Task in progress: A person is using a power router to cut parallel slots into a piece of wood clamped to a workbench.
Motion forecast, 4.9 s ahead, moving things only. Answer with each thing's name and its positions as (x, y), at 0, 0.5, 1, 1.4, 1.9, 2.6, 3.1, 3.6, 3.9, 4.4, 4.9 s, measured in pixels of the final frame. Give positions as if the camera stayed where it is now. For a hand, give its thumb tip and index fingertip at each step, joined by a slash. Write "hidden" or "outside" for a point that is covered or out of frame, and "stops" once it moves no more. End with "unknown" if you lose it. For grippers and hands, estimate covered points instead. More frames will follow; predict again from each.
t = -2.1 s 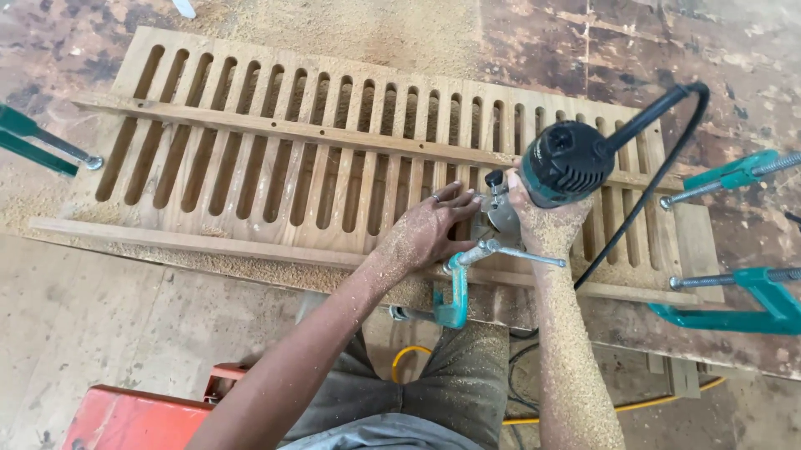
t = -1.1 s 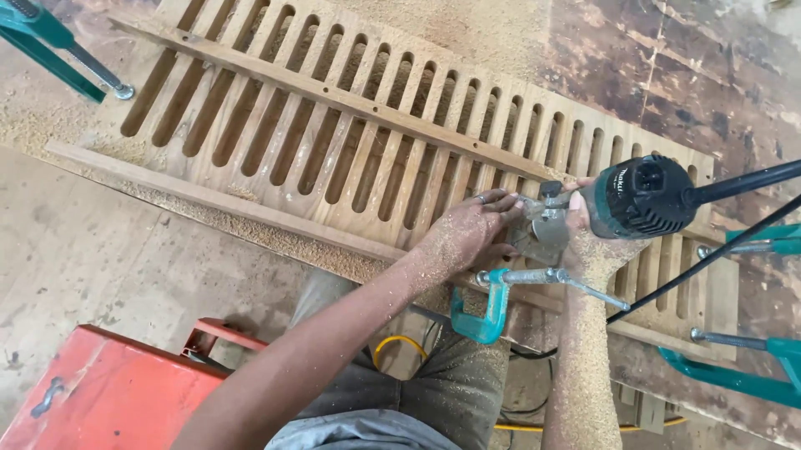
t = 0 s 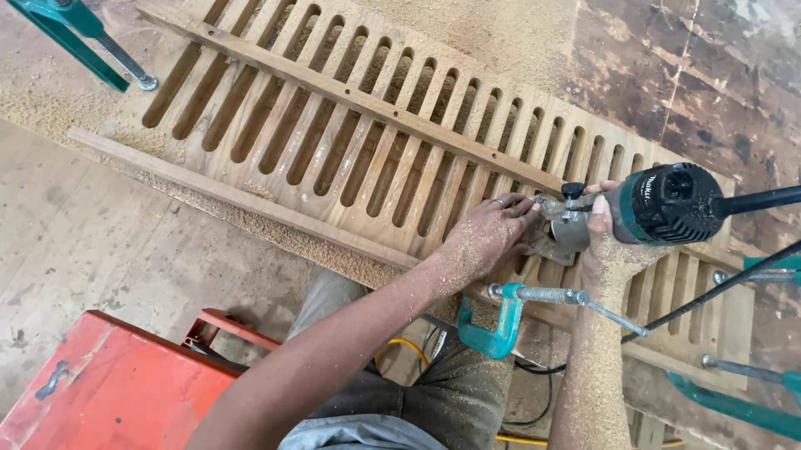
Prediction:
teal and black corded trim router: (633, 211) (634, 204) (638, 204) (643, 208) (643, 233) (636, 261) (635, 246) (633, 237) (633, 240) (627, 262) (626, 268)
left hand: (531, 250)/(537, 205) (531, 242)/(538, 200) (526, 237)/(540, 200) (536, 250)/(544, 209) (527, 254)/(538, 230) (485, 299)/(522, 258) (515, 296)/(536, 289) (592, 273)/(570, 299) (577, 259)/(536, 287) (539, 252)/(534, 248) (545, 253)/(548, 243)
right hand: (603, 196)/(640, 184) (600, 191)/(647, 175) (602, 196)/(654, 174) (599, 192)/(623, 184) (593, 210)/(622, 204) (585, 237)/(610, 232) (591, 224)/(614, 218) (580, 219)/(598, 209) (588, 221)/(612, 214) (578, 246)/(622, 233) (575, 250)/(605, 239)

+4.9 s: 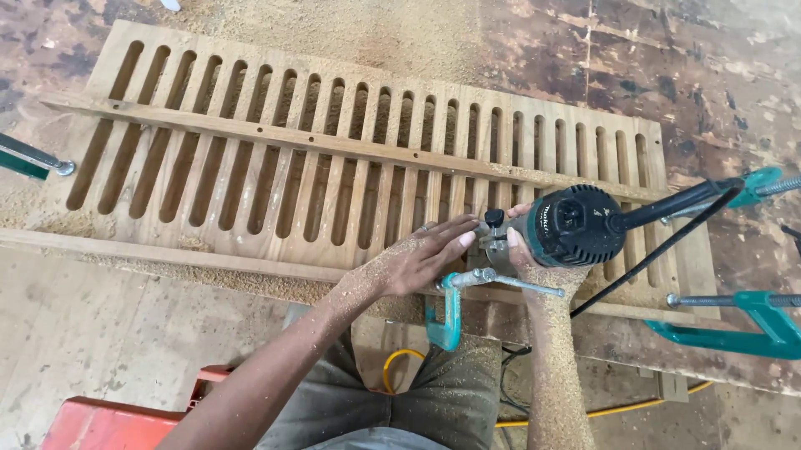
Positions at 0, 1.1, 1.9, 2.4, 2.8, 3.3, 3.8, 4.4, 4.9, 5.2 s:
teal and black corded trim router: (552, 233) (556, 241) (555, 235) (548, 217) (545, 201) (546, 186) (544, 178) (540, 173) (555, 175) (556, 193)
left hand: (469, 237)/(481, 226) (468, 238)/(478, 230) (468, 232)/(481, 230) (452, 235)/(467, 237) (458, 246)/(487, 227) (461, 250)/(487, 228) (464, 250)/(489, 229) (474, 254)/(488, 215) (472, 255)/(482, 217) (459, 248)/(474, 217)
right hand: (504, 227)/(526, 210) (507, 231)/(541, 211) (506, 221)/(511, 214) (510, 204)/(518, 195) (516, 195)/(537, 186) (513, 179)/(528, 174) (516, 170)/(534, 163) (514, 163)/(530, 157) (513, 168)/(530, 156) (512, 184)/(534, 177)

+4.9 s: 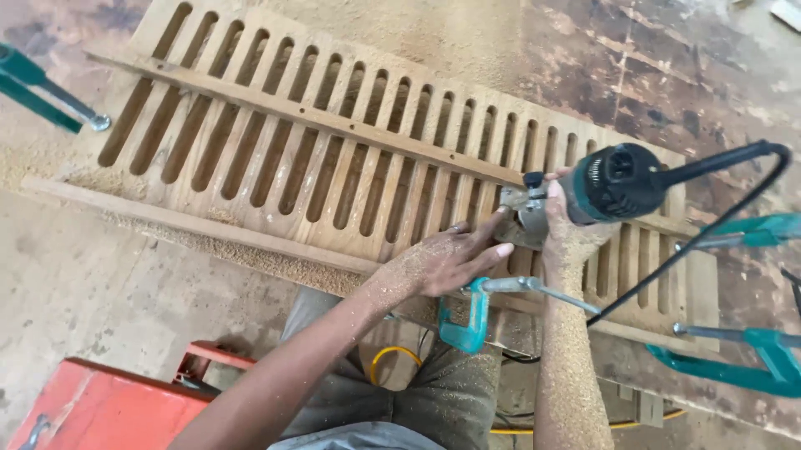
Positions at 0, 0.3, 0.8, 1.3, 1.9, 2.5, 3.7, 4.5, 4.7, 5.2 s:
teal and black corded trim router: (591, 194) (589, 212) (589, 240) (586, 255) (581, 256) (582, 230) (589, 192) (585, 242) (581, 227) (585, 187)
left hand: (501, 262)/(511, 225) (491, 253)/(504, 225) (493, 259)/(499, 234) (494, 264)/(502, 247) (496, 261)/(508, 243) (495, 261)/(500, 238) (504, 259)/(505, 230) (495, 270)/(510, 231) (487, 273)/(508, 223) (510, 264)/(510, 215)
right hand: (549, 182)/(568, 172) (546, 197)/(569, 193) (542, 223)/(552, 213) (539, 235)/(552, 225) (534, 241)/(557, 231) (538, 210)/(563, 206) (549, 177)/(572, 170) (534, 222)/(549, 218) (534, 214)/(546, 207) (538, 175)/(567, 169)

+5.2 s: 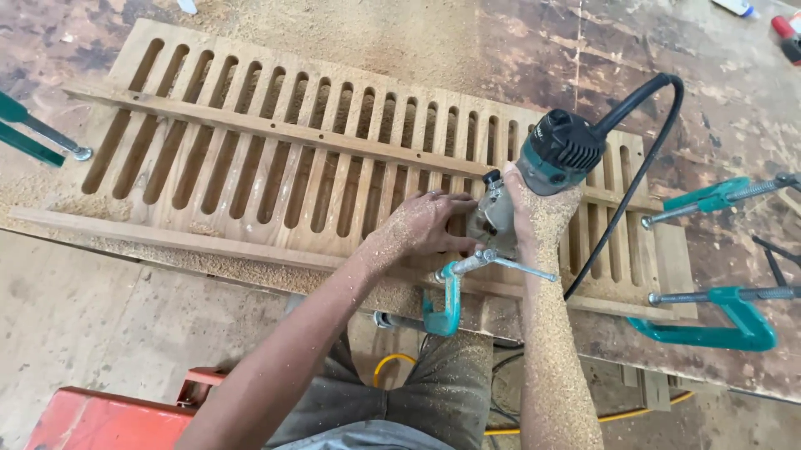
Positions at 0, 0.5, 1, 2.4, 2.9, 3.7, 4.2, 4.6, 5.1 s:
teal and black corded trim router: (543, 170) (540, 154) (556, 155) (573, 207) (570, 208) (571, 195) (570, 189) (568, 184) (566, 178)
left hand: (482, 248)/(480, 204) (492, 240)/(480, 210) (512, 240)/(497, 216) (488, 266)/(496, 223) (486, 263)/(497, 219) (492, 261)/(492, 216) stops
right hand: (499, 163)/(525, 156) (502, 151)/(531, 149) (503, 158)/(532, 155) (525, 199)/(538, 192) (526, 197)/(535, 192) (531, 183)/(552, 171) (534, 177)/(565, 165) (538, 176)/(583, 157) (536, 167)/(552, 161)

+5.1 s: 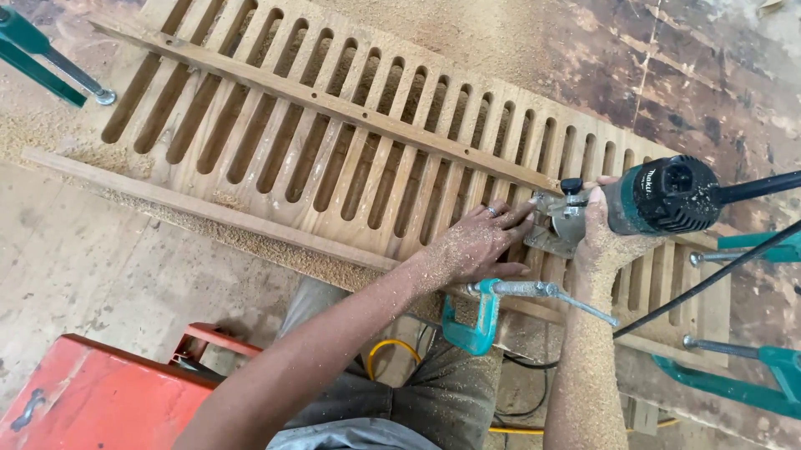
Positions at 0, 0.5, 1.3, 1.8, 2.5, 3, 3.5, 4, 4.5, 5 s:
teal and black corded trim router: (633, 204) (635, 205) (642, 214) (633, 234) (627, 257) (625, 231) (625, 235) (626, 244) (621, 261) (613, 265)
left hand: (526, 271)/(531, 221) (530, 270)/(533, 220) (532, 271)/(538, 220) (533, 263)/(541, 223) (538, 266)/(539, 230) (574, 299)/(581, 300) (544, 353)/(576, 323) (500, 271)/(476, 271) (570, 273)/(543, 294) (581, 278)/(561, 308)
right hand: (600, 186)/(620, 183) (599, 187)/(629, 181) (593, 197)/(608, 195) (582, 217)/(607, 210) (580, 235)/(601, 230) (573, 217)/(609, 203) (571, 218)/(602, 208) (569, 228)/(597, 216) (571, 243)/(599, 231) (569, 251)/(599, 240)

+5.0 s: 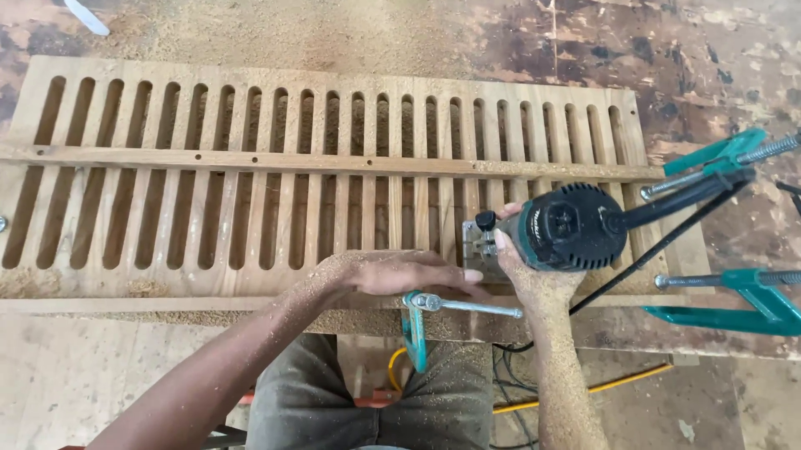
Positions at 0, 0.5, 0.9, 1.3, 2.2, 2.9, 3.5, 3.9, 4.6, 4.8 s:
teal and black corded trim router: (544, 233) (545, 216) (544, 221) (551, 232) (551, 243) (553, 245) (551, 247) (553, 245) (549, 226) (544, 217)
left hand: (478, 272)/(490, 299) (507, 276)/(503, 285) (455, 270)/(448, 264) (471, 258)/(474, 222) (471, 258)/(474, 237) (470, 258)/(468, 240) (467, 258)/(462, 237) (467, 254)/(462, 232) (465, 247)/(466, 221) (461, 246)/(464, 216)
right hand: (499, 230)/(523, 211) (491, 210)/(507, 191) (491, 219)/(514, 198) (498, 227)/(526, 203) (500, 238)/(515, 226) (500, 237)/(521, 224) (500, 237)/(522, 221) (503, 237)/(517, 222) (503, 211)/(520, 195) (506, 203)/(533, 186)

